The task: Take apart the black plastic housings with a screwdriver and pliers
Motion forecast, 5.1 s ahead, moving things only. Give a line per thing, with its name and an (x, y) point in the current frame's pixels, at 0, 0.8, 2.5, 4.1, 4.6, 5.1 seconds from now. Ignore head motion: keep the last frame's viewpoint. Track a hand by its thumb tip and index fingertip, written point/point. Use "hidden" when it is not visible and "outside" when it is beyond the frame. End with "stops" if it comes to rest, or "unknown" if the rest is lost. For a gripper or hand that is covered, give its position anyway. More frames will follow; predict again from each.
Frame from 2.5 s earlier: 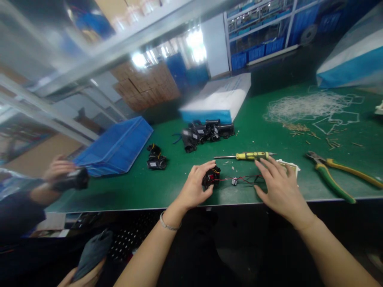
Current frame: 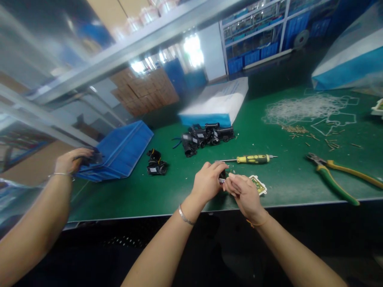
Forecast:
black plastic housing with label: (221, 179) (227, 181) (235, 186) (143, 180) hidden hidden
white cover with circuit board and wires: (256, 187) (245, 185) (251, 192) hidden outside outside
left hand: (223, 179)/(228, 169) (230, 188)/(232, 175) (238, 191)/(240, 180) (108, 243)/(97, 228) unknown
right hand: (231, 173)/(238, 192) (243, 174)/(251, 196) (251, 180)/(260, 202) unknown

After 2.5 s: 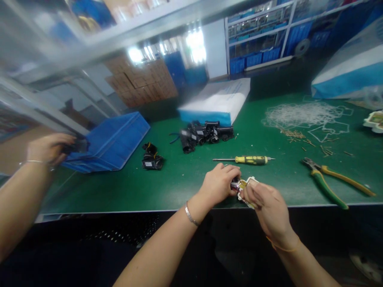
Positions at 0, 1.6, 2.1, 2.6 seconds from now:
black plastic housing with label: (232, 185) (142, 174) hidden hidden
white cover with circuit board and wires: (249, 191) hidden outside outside
left hand: (235, 190)/(238, 179) (98, 238)/(86, 222) unknown

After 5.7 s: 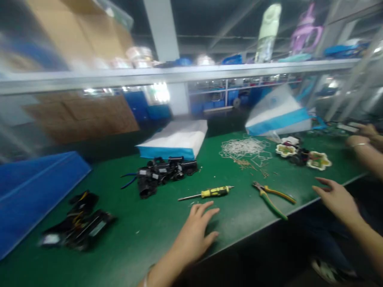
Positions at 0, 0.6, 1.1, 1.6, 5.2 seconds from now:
black plastic housing with blue battery: (301, 157) (301, 157) (301, 157) (276, 154) hidden
white cover with circuit board and wires: (318, 161) (317, 159) (325, 157) (300, 141) (227, 199)

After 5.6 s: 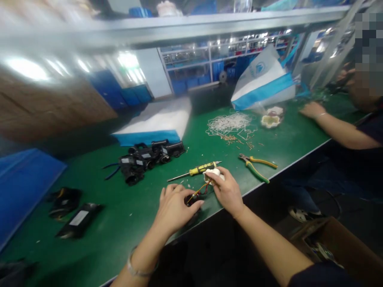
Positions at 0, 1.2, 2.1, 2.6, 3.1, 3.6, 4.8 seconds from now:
white cover with circuit board and wires: (214, 175) (214, 183) stops
green and yellow pliers: (255, 164) (255, 164) (222, 210) (214, 212) (213, 209) (215, 207) (215, 211)
left hand: (202, 203)/(197, 197) (206, 214)/(195, 192) (206, 215)/(195, 199) (206, 216)/(196, 200) (205, 217)/(196, 200) (206, 218)/(196, 201) (204, 212)/(195, 203)
right hand: (216, 183)/(207, 174) (244, 174)/(254, 159) (222, 217)/(217, 219) (215, 221)/(206, 217) (215, 217)/(212, 220) (215, 216)/(216, 219) (211, 217)/(209, 216)

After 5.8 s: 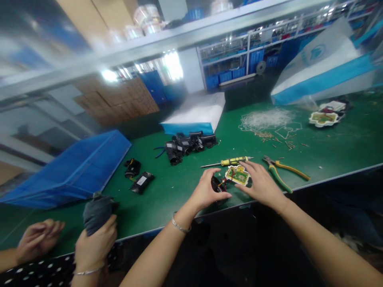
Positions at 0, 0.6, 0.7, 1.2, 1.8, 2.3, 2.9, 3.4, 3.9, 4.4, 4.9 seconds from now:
black plastic housing with blue battery: (218, 186) (216, 189) (217, 188) (216, 191) (219, 189) (222, 189) (221, 189) (227, 184) (221, 184) (219, 179) (222, 183)
white cover with circuit board and wires: (238, 175) (270, 165) (282, 164) (263, 177) (263, 171) stops
left hand: (232, 197)/(222, 172) (222, 199)/(219, 177) (220, 200)/(219, 179) (217, 202)/(219, 178) (221, 202)/(224, 180) (228, 200)/(227, 176) (227, 200)/(227, 176) (218, 191)/(232, 177) (218, 187)/(230, 177) (219, 181)/(225, 170) (220, 179)/(228, 173)
right hand: (241, 183)/(243, 163) (266, 173)/(272, 161) (275, 172)/(284, 160) (262, 182)/(264, 171) (225, 185)/(227, 181) (228, 183)/(230, 186) (227, 184)/(231, 190) (229, 176)/(227, 182) (225, 183)/(227, 192) (236, 180)/(233, 186) (223, 187)/(229, 194)

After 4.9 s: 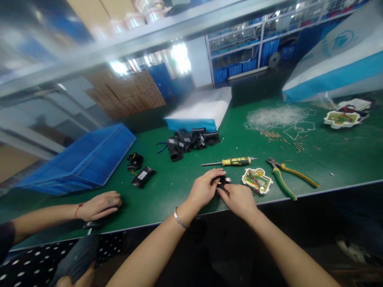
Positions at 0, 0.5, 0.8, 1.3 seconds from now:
left hand: (218, 180)/(226, 174) (223, 180)/(229, 173) (227, 180)/(234, 174) (226, 179)/(231, 171)
right hand: (220, 188)/(226, 195) (226, 189)/(236, 202) (231, 185)/(242, 198) (237, 178)/(243, 191)

